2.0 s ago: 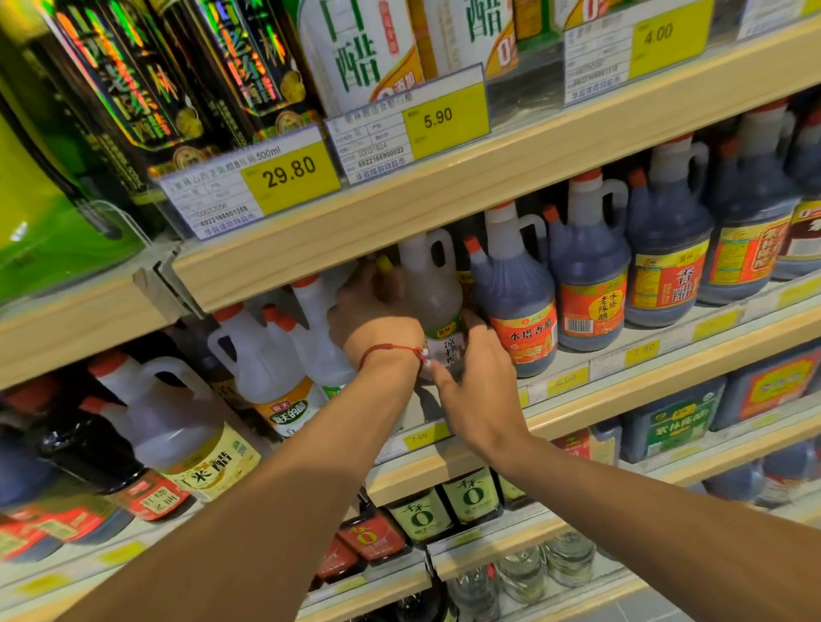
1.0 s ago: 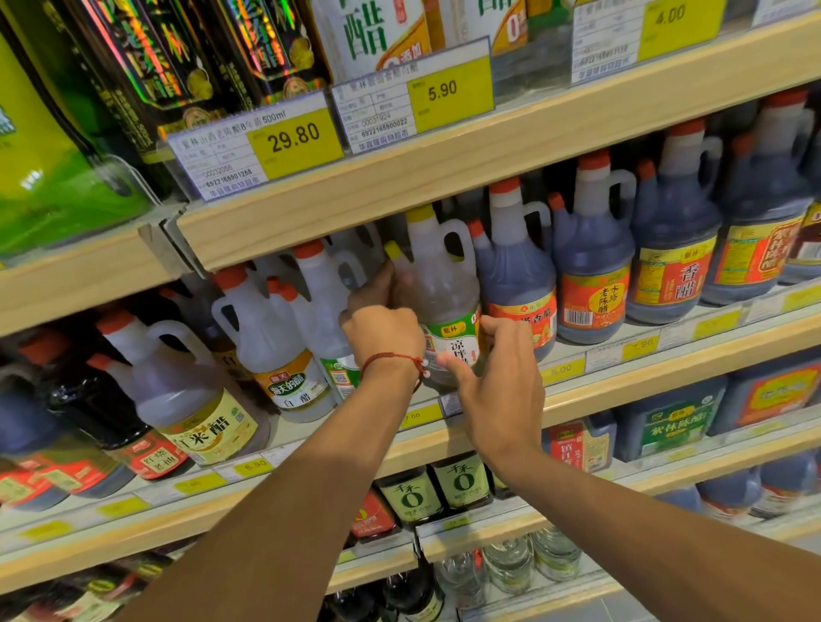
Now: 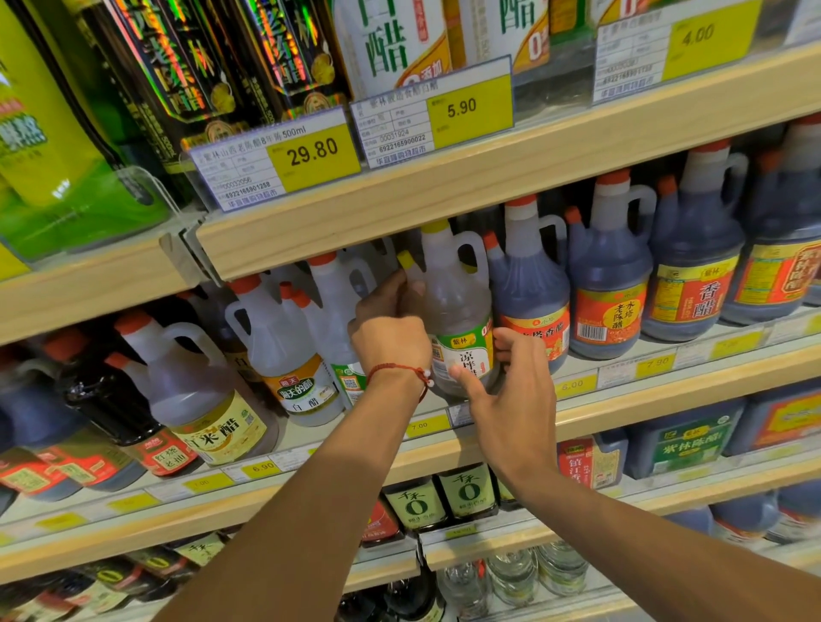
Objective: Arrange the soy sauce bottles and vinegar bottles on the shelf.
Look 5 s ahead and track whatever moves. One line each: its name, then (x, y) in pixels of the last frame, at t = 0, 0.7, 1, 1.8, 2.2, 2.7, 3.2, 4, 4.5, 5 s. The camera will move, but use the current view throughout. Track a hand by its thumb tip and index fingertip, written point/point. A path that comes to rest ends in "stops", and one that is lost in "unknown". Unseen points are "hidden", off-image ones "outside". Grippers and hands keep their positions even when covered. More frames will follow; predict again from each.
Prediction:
white vinegar jug with green label: (339, 327) (339, 327) (337, 346) (362, 338) (371, 333) stops
white vinegar jug with orange label: (285, 353) (285, 353) (285, 353) (285, 353) (285, 353) (285, 353) (289, 345) (296, 359) (301, 353) (303, 354)
left hand: (417, 282)/(419, 265) (326, 343)/(303, 329) (314, 324)/(318, 318) (335, 314)/(334, 297) (336, 313)/(335, 299) (278, 361)/(275, 309) (260, 347)/(250, 335) (240, 363)/(251, 329) (248, 355)/(257, 326) (250, 353)/(263, 329)
right hand: (454, 367)/(491, 336) (407, 404)/(419, 365) (359, 406)/(393, 350) (371, 398)/(411, 361) (378, 395)/(415, 356) (363, 413)/(375, 381) (295, 408)/(314, 366) (281, 417)/(318, 367) (287, 412)/(336, 365) (298, 408)/(336, 365)

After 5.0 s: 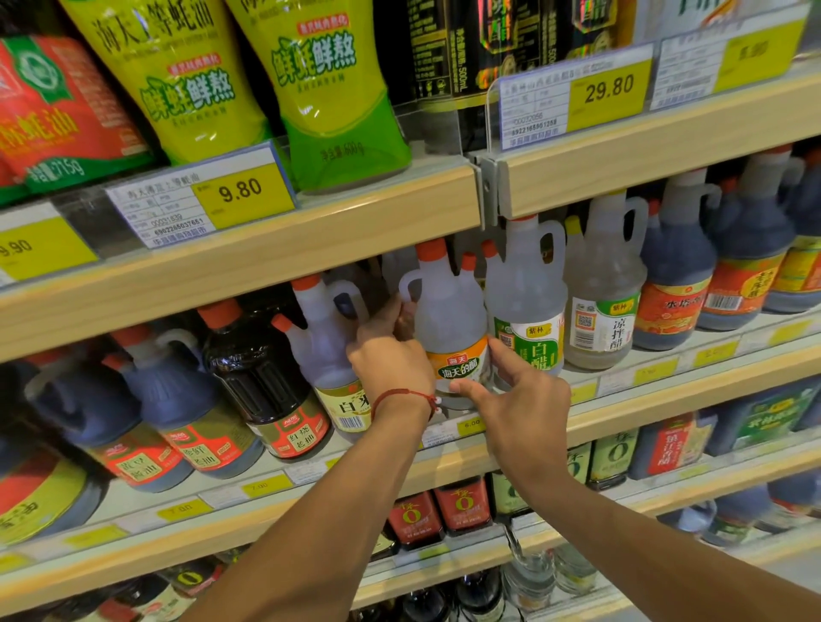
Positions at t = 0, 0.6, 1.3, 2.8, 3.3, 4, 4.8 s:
rice vinegar jug with pale yellow label: (333, 359) (350, 353) (373, 351) (360, 352) stops
left hand: (398, 324)/(404, 301) (334, 358)/(291, 343) (310, 338)/(302, 318) (160, 463)/(171, 415) outside/(0, 469) (120, 428)/(122, 400) (102, 427)/(120, 394)
right hand: (452, 379)/(483, 336) (355, 425)/(382, 370) (345, 419)/(387, 362) (297, 476)/(314, 418) (64, 543)/(126, 475) (178, 459)/(212, 415) (176, 462)/(220, 412)

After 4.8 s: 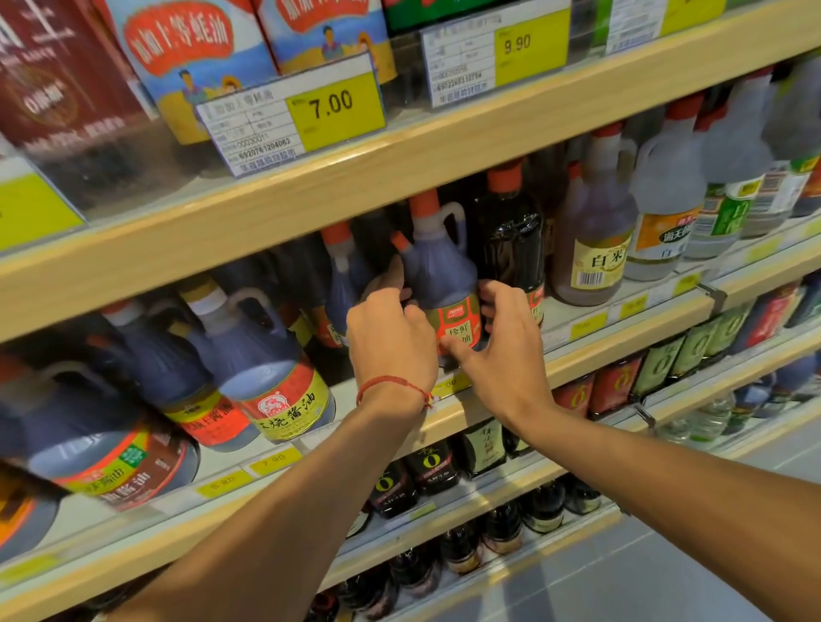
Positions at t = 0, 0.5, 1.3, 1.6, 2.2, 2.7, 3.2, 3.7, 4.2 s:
soy sauce jug with red and olive label: (346, 289) (367, 308) (373, 303) (369, 300) (364, 308) stops
soy sauce jug with yellow cap: (263, 365) (263, 365) (263, 365) (263, 365) (263, 365) (271, 353) (294, 338) stops
left hand: (402, 300)/(396, 275) (362, 317)/(318, 289) (370, 320)/(321, 281) (373, 319)/(319, 286) (244, 389)/(204, 355) (261, 369)/(229, 351) (288, 356)/(261, 348) (286, 351)/(230, 314) (189, 392)/(155, 356)
right hand: (441, 340)/(477, 289) (387, 368)/(400, 325) (373, 375)/(410, 330) (379, 373)/(410, 329) (290, 436)/(310, 380) (272, 419)/(320, 357) (300, 406)/(338, 355) (299, 401)/(336, 353) (264, 431)/(265, 393)

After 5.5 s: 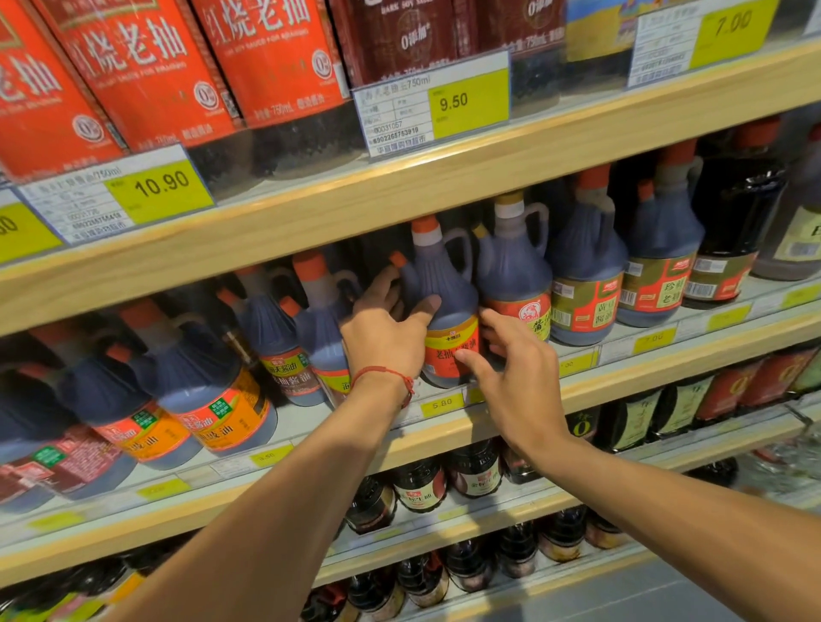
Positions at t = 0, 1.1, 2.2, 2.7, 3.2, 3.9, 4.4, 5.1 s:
soy sauce jug with brown and lime label: (328, 333) (357, 336) (369, 324) stops
soy sauce jug with brown and lime label: (280, 340) (280, 340) (280, 340) (297, 337) (284, 350) (289, 351) (290, 345) (290, 345)
soy sauce jug with orange label: (205, 385) (205, 385) (205, 385) (205, 385) (205, 385) (205, 385) (205, 385) (221, 374)
left hand: (442, 299)/(401, 263) (321, 328)/(311, 310) (262, 360)/(219, 308) unknown
right hand: (459, 352)/(480, 309) (354, 393)/(393, 347) (331, 409)/(335, 367) (296, 382)/(319, 377) (289, 398)/(320, 360) (298, 402)/(325, 356) (234, 437)/(243, 398) (207, 440)/(242, 386)

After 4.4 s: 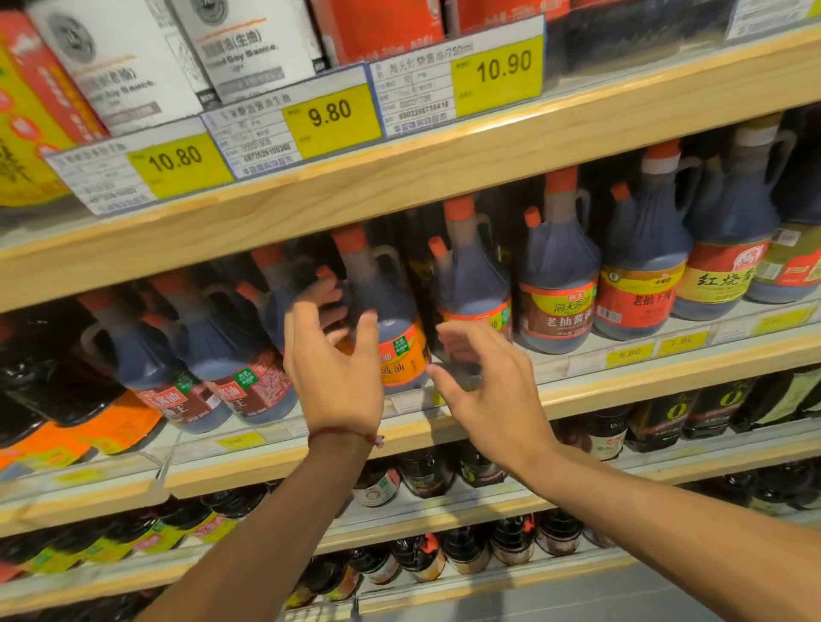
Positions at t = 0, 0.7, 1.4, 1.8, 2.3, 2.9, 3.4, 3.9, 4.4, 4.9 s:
soy sauce jug with orange label: (382, 318) (383, 314) (398, 304) stops
soy sauce jug with orange label: (285, 308) (285, 308) (285, 308) (285, 308) (302, 323) (321, 313) stops
soy sauce jug with maroon label: (231, 353) (231, 353) (231, 353) (231, 353) (231, 353) (231, 353) (231, 353) (239, 346) (255, 330) (254, 331)
left hand: (363, 309)/(341, 290) (365, 308)/(352, 287) (382, 298)/(358, 281) (317, 336)/(303, 323) (278, 327)/(264, 300) (297, 321)/(276, 302) (294, 326)/(278, 301) (193, 356)/(174, 333) (222, 341)/(197, 326) (219, 350)/(196, 324)
right hand: (430, 371)/(438, 333) (392, 374)/(423, 324) (410, 362)/(431, 322) (370, 385)/(382, 356) (303, 380)/(339, 342) (323, 371)/(348, 339) (327, 382)/(344, 346) (233, 412)/(264, 359) (242, 404)/(275, 356) (252, 416)/(261, 371)

